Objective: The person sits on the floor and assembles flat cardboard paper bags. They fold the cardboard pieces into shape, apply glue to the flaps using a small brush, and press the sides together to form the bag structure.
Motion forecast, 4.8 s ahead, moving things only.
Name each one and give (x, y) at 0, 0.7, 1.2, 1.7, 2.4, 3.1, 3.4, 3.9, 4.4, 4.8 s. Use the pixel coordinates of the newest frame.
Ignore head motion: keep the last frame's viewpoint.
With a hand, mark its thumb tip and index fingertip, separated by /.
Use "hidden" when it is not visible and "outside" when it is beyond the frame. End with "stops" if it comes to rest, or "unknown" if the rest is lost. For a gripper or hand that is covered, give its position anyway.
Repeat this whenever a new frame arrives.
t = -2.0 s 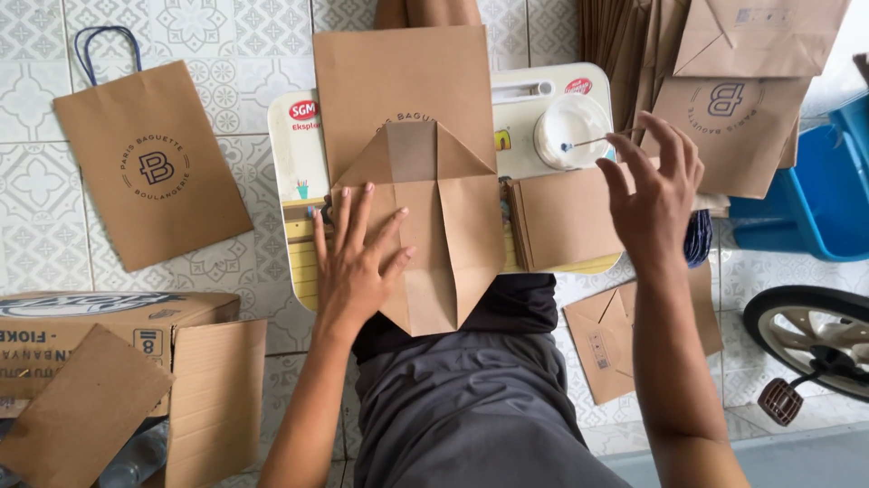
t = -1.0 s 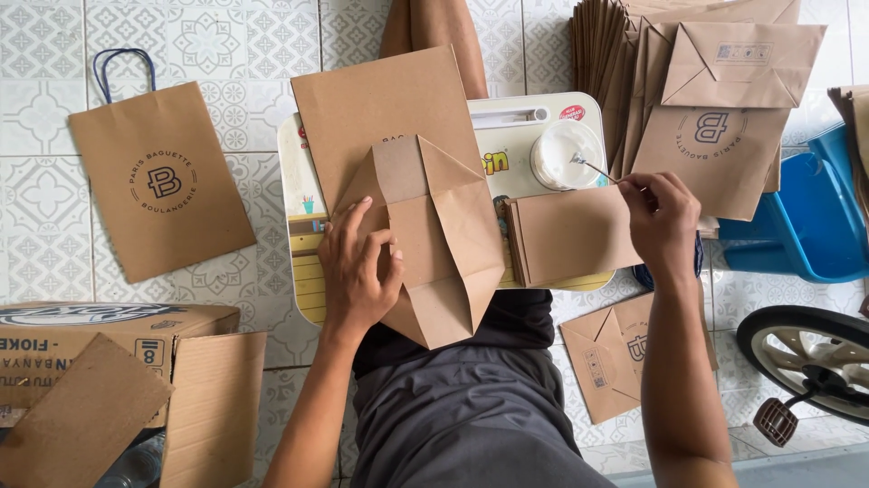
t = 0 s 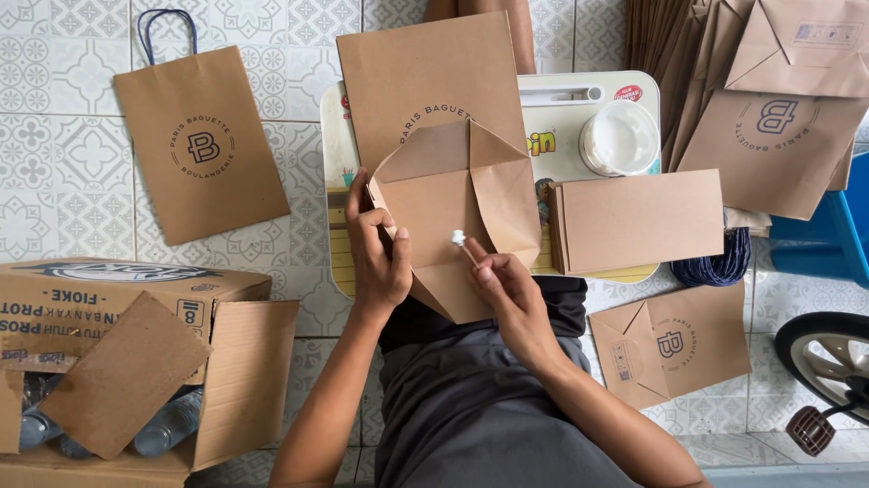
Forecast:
unfinished brown paper bag: (437, 160) (419, 150) (406, 154) (391, 158) (395, 157) (388, 159) stops
small glue brush: (468, 252) (482, 212) (478, 199) (461, 215) (410, 238) (495, 192) (518, 188) (531, 185) (500, 195) (494, 178)
left hand: (402, 230)/(390, 229) (398, 243)/(389, 239) (431, 326)/(392, 244) (454, 295)/(389, 264) stops
right hand: (483, 267)/(474, 273) (508, 227)/(511, 222) (504, 213)/(506, 210) (481, 228)/(487, 219) (434, 253)/(432, 244) (521, 212)/(518, 205) (539, 222)/(536, 214) (552, 232)/(546, 210) (521, 222)/(516, 225) (513, 207)/(506, 206)

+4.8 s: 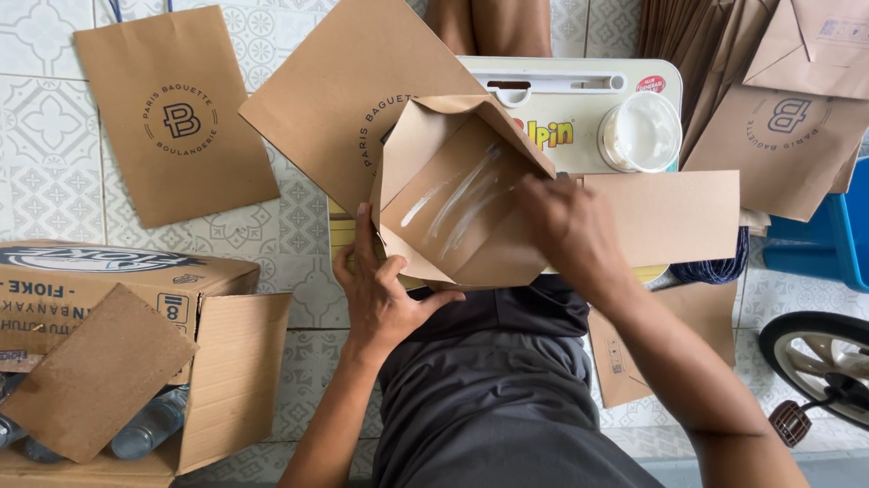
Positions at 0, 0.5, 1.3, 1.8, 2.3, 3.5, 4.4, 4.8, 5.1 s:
small glue brush: (513, 168) (423, 242) (479, 179) (446, 247) (436, 218) (482, 186) (474, 195) (480, 244) (505, 219)
right hand: (532, 201)/(524, 199) (453, 266)/(450, 261) (498, 211)/(499, 209) (467, 265)/(477, 267) (456, 244)/(462, 245) (504, 208)/(510, 215) (491, 221)/(507, 221) (498, 270)/(512, 267) (519, 245)/(529, 243)

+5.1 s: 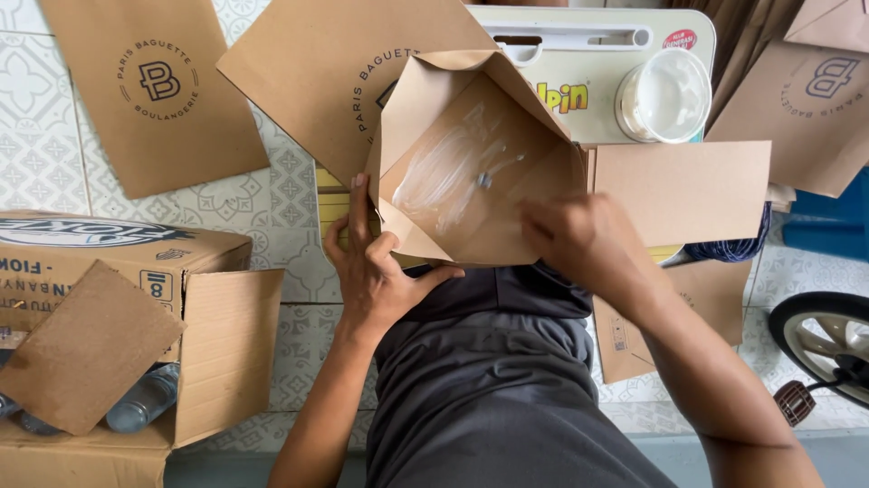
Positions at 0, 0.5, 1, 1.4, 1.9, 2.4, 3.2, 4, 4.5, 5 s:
small glue brush: (508, 197) (465, 243) (516, 190) (518, 184) (489, 230) (489, 200) (456, 225) (438, 187) (426, 201) (490, 112)
right hand: (523, 225)/(533, 223) (483, 256)/(490, 253) (537, 212)/(541, 208) (534, 199)/(537, 208) (508, 243)/(517, 250) (506, 223)/(521, 241) (475, 227)/(505, 241) (458, 205)/(474, 219) (455, 212)/(465, 223) (502, 138)/(518, 145)

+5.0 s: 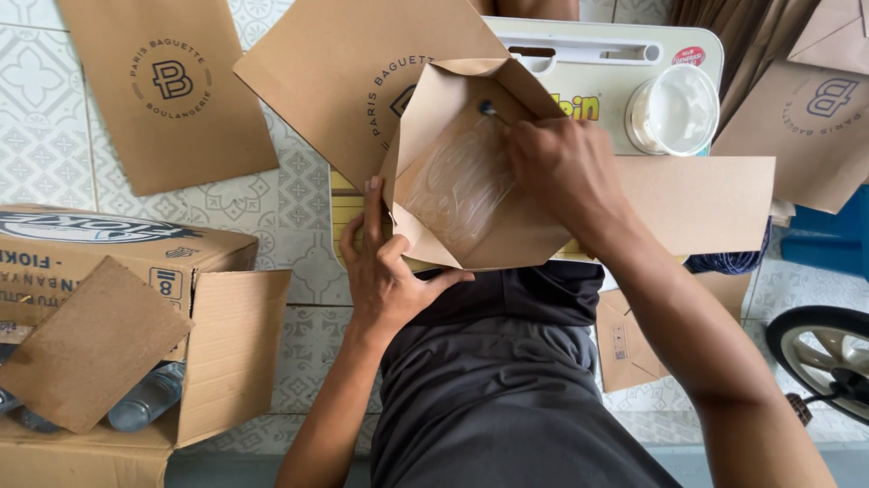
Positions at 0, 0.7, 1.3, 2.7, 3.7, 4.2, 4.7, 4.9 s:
unfinished brown paper bag: (410, 113) (412, 112) (415, 111) (414, 106) (417, 107) (412, 89) stops
small glue brush: (502, 121) (502, 193) (494, 190) (513, 143) (499, 168) (573, 142) (501, 182) (476, 159)
left hand: (479, 269)/(406, 243) (480, 269)/(406, 243) (480, 272)/(408, 242) (478, 269)/(410, 241) (477, 272)/(409, 236) (433, 269)/(369, 160) (419, 215)/(405, 173) (421, 197)/(416, 156)
right hand: (514, 147)/(528, 154) (517, 199)/(539, 209) (516, 206)/(530, 220) (524, 158)/(537, 177) (523, 186)/(520, 196) (594, 152)/(583, 164) (511, 183)/(516, 184) (490, 158)/(488, 160)

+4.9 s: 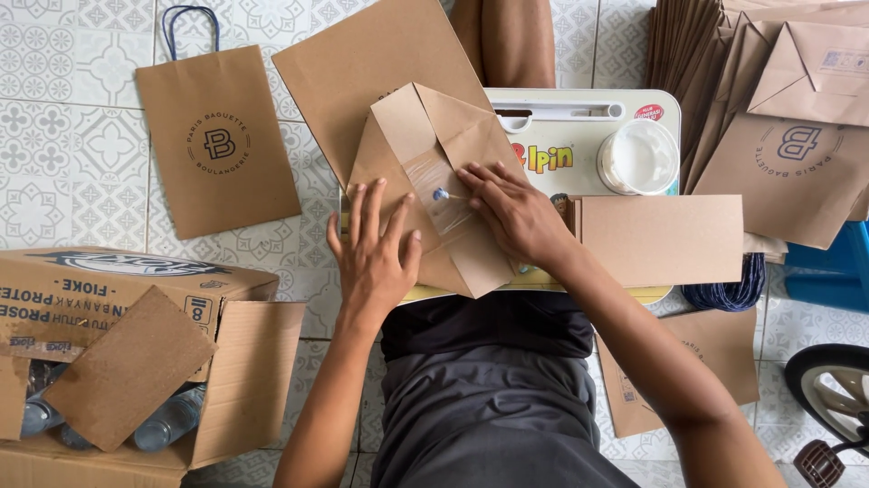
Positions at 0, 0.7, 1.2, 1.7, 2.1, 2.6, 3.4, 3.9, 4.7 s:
unfinished brown paper bag: (401, 144) (432, 164) (453, 158) (455, 153) (456, 153) (461, 156) stops
small glue brush: (459, 198) (477, 250) (697, 174) (672, 163) (657, 163) (688, 164) (451, 177) (435, 145) (414, 179)
left hand: (417, 233)/(412, 198) (415, 242)/(418, 221) (441, 236)/(443, 217) (448, 238)/(445, 215) (448, 240)/(444, 213) (398, 178)/(387, 146) (398, 179)/(400, 158) (408, 201)/(399, 158) (410, 208)/(401, 158)
right hand: (470, 196)/(470, 199) (487, 254)/(478, 246) (715, 187)/(707, 179) (684, 171)/(684, 170) (665, 169)/(666, 171) (706, 171)/(694, 173) (466, 185)/(463, 180) (448, 155)/(452, 161) (427, 183)/(428, 193)

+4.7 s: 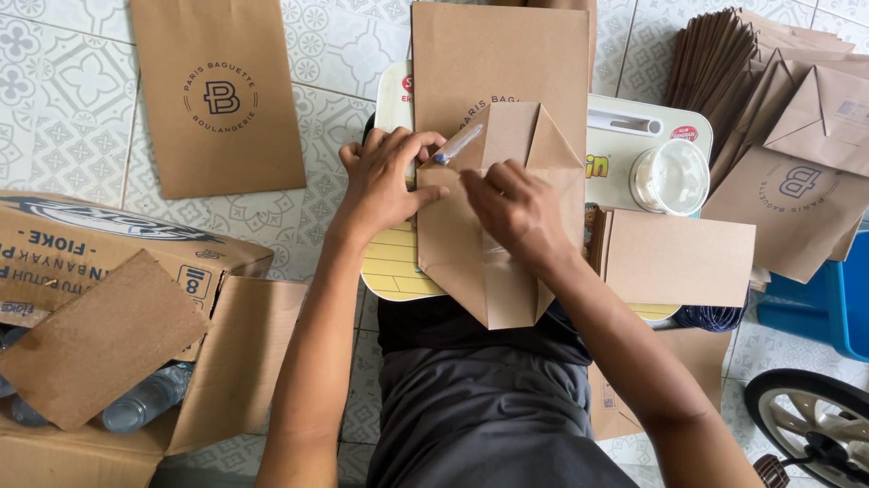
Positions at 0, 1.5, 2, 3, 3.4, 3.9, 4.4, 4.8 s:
unfinished brown paper bag: (500, 156) (476, 167) (467, 175) stops
small glue brush: (458, 169) (508, 160) (513, 168) (473, 187) (463, 192) (493, 173) (483, 182) (464, 193)
left hand: (442, 199)/(441, 144) (448, 235)/(425, 181) (410, 116)/(474, 137) (410, 118)/(476, 153) (407, 119)/(473, 153) (405, 120)/(475, 151) (407, 117)/(475, 149) (403, 121)/(468, 149)
right hand: (472, 176)/(469, 186) (524, 169)/(523, 167) (522, 183)/(524, 176) (481, 206)/(480, 211) (475, 211)/(473, 222) (502, 194)/(502, 197) (488, 207)/(489, 212) (480, 213)/(476, 223)

